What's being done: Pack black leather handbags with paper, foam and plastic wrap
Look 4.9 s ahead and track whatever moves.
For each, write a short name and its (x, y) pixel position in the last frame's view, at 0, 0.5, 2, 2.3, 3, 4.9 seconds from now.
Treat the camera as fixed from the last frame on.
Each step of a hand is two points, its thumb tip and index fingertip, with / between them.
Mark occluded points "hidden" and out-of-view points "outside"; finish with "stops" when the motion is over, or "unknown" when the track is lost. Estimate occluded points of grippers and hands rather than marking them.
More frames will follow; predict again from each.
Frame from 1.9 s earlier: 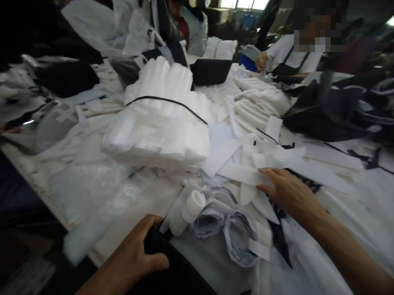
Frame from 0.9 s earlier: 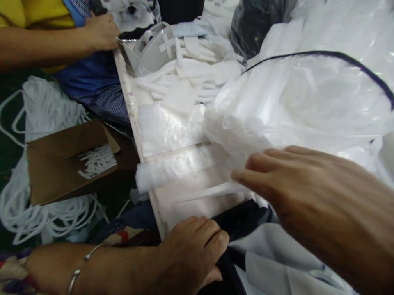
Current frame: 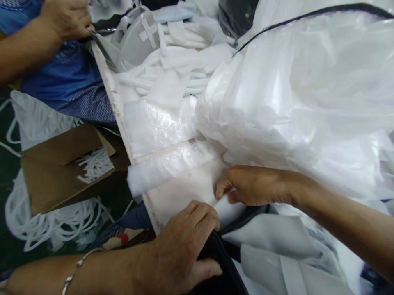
black leather handbag: (246, 262) (248, 253) (242, 240) (234, 260) outside outside
white foam strip: (227, 211) (233, 205) (237, 199) (233, 198) (216, 212) hidden
left hand: (219, 269)/(221, 238) (217, 264)/(225, 239) (217, 255)/(224, 227) (210, 236)/(221, 224) (206, 197)/(216, 192) outside
right hand: (235, 201)/(222, 205) (248, 192)/(246, 196) unknown

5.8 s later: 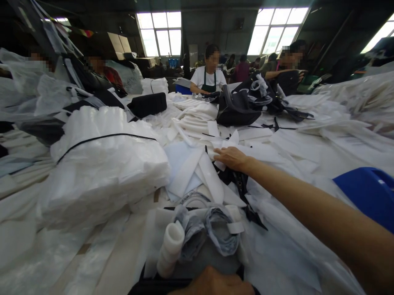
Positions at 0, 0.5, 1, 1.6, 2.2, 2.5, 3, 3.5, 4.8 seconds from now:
white foam strip: (240, 153) (332, 170) outside outside (295, 280) outside outside (262, 255) hidden
right hand: (222, 158)/(217, 160) (365, 150)/(366, 137) (296, 276)/(303, 291) (309, 261)/(314, 272) (254, 258)/(261, 262) (250, 294)/(249, 291) outside outside/(258, 287) (361, 218)/(340, 207)

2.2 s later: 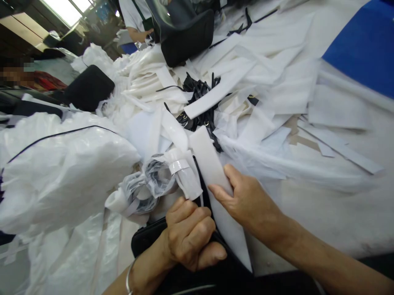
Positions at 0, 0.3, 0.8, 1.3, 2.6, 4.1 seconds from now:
black leather handbag: (188, 250) (185, 255) (186, 260) (185, 251) (191, 246) outside
white foam strip: (220, 193) (220, 210) (215, 216) (200, 183) hidden hidden
long translucent plastic sleeve: hidden hidden hidden hidden (330, 97) (139, 267)
left hand: (223, 251)/(214, 231) (221, 259)/(211, 235) (227, 261)/(219, 236) (237, 240)/(225, 219) (240, 248)/(235, 234) (117, 272)/(125, 247)
right hand: (214, 184)/(221, 184) (215, 209)/(216, 206) (222, 222)/(227, 233) (227, 207)/(218, 202) (275, 88)/(272, 89) outside/(265, 214)

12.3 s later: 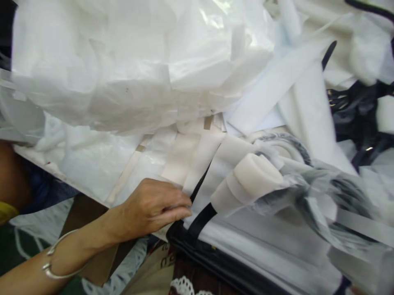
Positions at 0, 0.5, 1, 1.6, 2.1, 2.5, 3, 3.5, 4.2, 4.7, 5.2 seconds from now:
black leather handbag: (259, 246) (258, 240) (249, 240) (244, 258) (245, 255) (259, 269) (270, 262) hidden (270, 229) (263, 258) (278, 259)
white foam strip: (200, 166) (199, 165) (201, 161) (189, 195) (189, 194) (189, 199) (184, 211) hidden (185, 195) (185, 202) (183, 210)
left hand: (188, 211)/(190, 209) (170, 228)/(191, 213) (194, 205)/(185, 189) (170, 224)/(196, 229) (182, 216)/(202, 218) (182, 215)/(207, 227) (196, 229)/(216, 236) unknown

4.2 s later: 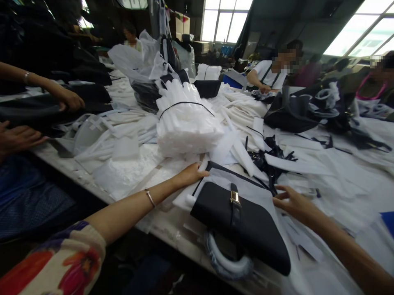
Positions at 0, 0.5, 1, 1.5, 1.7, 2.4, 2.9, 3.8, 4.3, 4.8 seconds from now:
black leather handbag: (240, 215) (233, 209) (236, 200) stops
small clear plastic wrap piece: hidden hidden (179, 173) (185, 165) (183, 160) hidden hidden (202, 163) (231, 183) (233, 188)
left hand: (210, 174)/(206, 173) (210, 172)/(206, 171) (187, 174)/(193, 172) (186, 157)/(189, 159) (170, 155)/(178, 160) (202, 182)/(194, 189) (195, 173)/(193, 191) (213, 170)/(208, 178) (222, 172)/(225, 179) (226, 183)/(225, 181)
right hand: (270, 198)/(275, 194) (210, 203)/(204, 180) (212, 207)/(207, 181) stops

